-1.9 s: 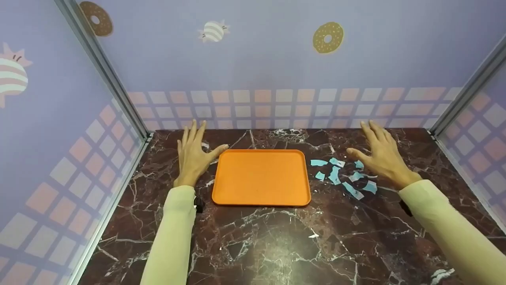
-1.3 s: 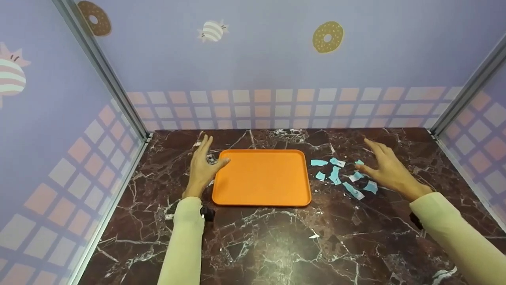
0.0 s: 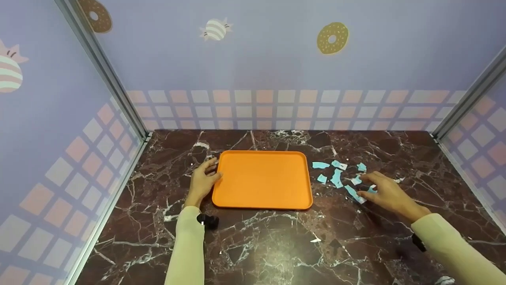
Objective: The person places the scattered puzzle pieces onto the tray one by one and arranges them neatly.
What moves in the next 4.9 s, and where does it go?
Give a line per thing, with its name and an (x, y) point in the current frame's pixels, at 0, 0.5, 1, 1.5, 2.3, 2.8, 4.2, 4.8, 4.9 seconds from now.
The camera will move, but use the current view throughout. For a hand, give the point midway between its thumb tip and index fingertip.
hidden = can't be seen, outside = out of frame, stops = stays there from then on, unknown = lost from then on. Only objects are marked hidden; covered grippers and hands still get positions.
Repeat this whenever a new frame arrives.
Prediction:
long blue puzzle piece with white end: (355, 194) (355, 194) (354, 193) (352, 191) (319, 176) (300, 174) (290, 174) (284, 175) (282, 175)
right hand: (354, 182) (352, 191) (353, 193) (354, 191) (321, 175) (303, 174) (293, 174) (287, 175) (284, 174)

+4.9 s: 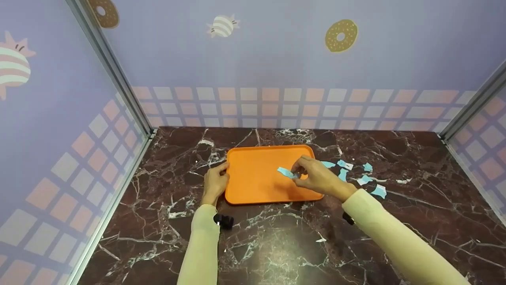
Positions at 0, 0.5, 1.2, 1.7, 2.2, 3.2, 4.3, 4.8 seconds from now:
long blue puzzle piece with white end: (288, 173) (266, 177) (252, 181) (245, 187) (244, 191) stops
right hand: (290, 173) (269, 175) (255, 179) (247, 183) (245, 187) (244, 185) (312, 156) (332, 159)

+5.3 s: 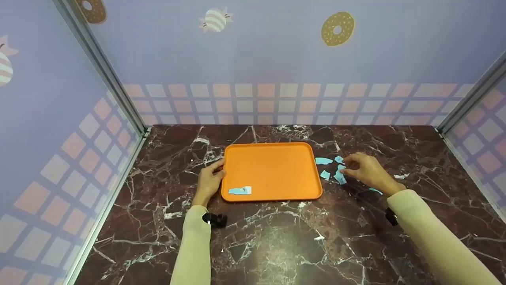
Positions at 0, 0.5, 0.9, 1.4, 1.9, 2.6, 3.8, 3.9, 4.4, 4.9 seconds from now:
long jagged blue puzzle piece: (340, 175) (339, 173) (334, 174) (334, 174) (335, 170) (313, 168) (275, 183) (274, 185) (269, 187) (268, 189)
right hand: (339, 165) (338, 175) (340, 175) (339, 177) (340, 174) (320, 170) (283, 182) (281, 183) (276, 185) (274, 187)

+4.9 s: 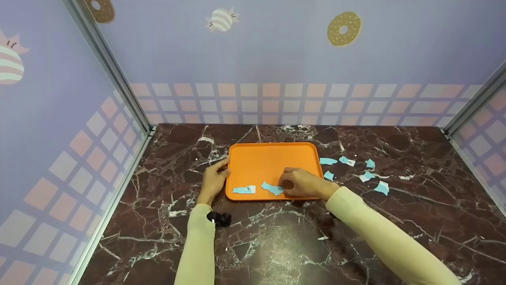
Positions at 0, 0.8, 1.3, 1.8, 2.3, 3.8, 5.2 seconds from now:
right hand: (279, 186) (275, 184) (273, 184) (280, 177) (303, 166) (327, 170) (331, 172)

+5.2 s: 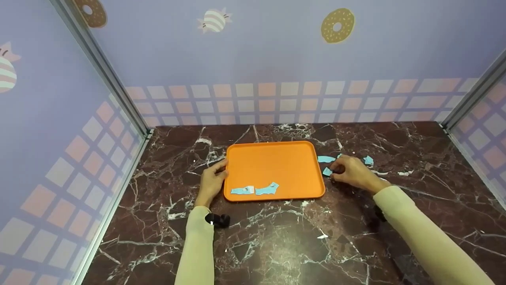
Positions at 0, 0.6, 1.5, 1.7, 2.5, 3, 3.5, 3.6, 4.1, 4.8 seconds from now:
small squarish blue puzzle piece: (327, 172) (318, 169) (299, 177) (296, 179) (287, 189) stops
right hand: (329, 170) (319, 168) (302, 174) (298, 176) (287, 186) (285, 189) (290, 185) (294, 182) (313, 173) (338, 168)

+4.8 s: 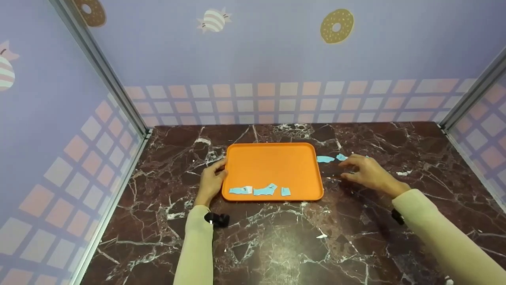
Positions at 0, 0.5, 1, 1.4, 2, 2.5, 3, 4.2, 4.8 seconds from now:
short blue puzzle piece with white end: (364, 173) (364, 173) (364, 173) (364, 174) (361, 175) (361, 176) (353, 174) (321, 181) (309, 185)
right hand: (337, 168) (354, 164) (362, 168) (364, 170) (364, 173) (363, 174) (356, 173) (324, 178) (313, 182)

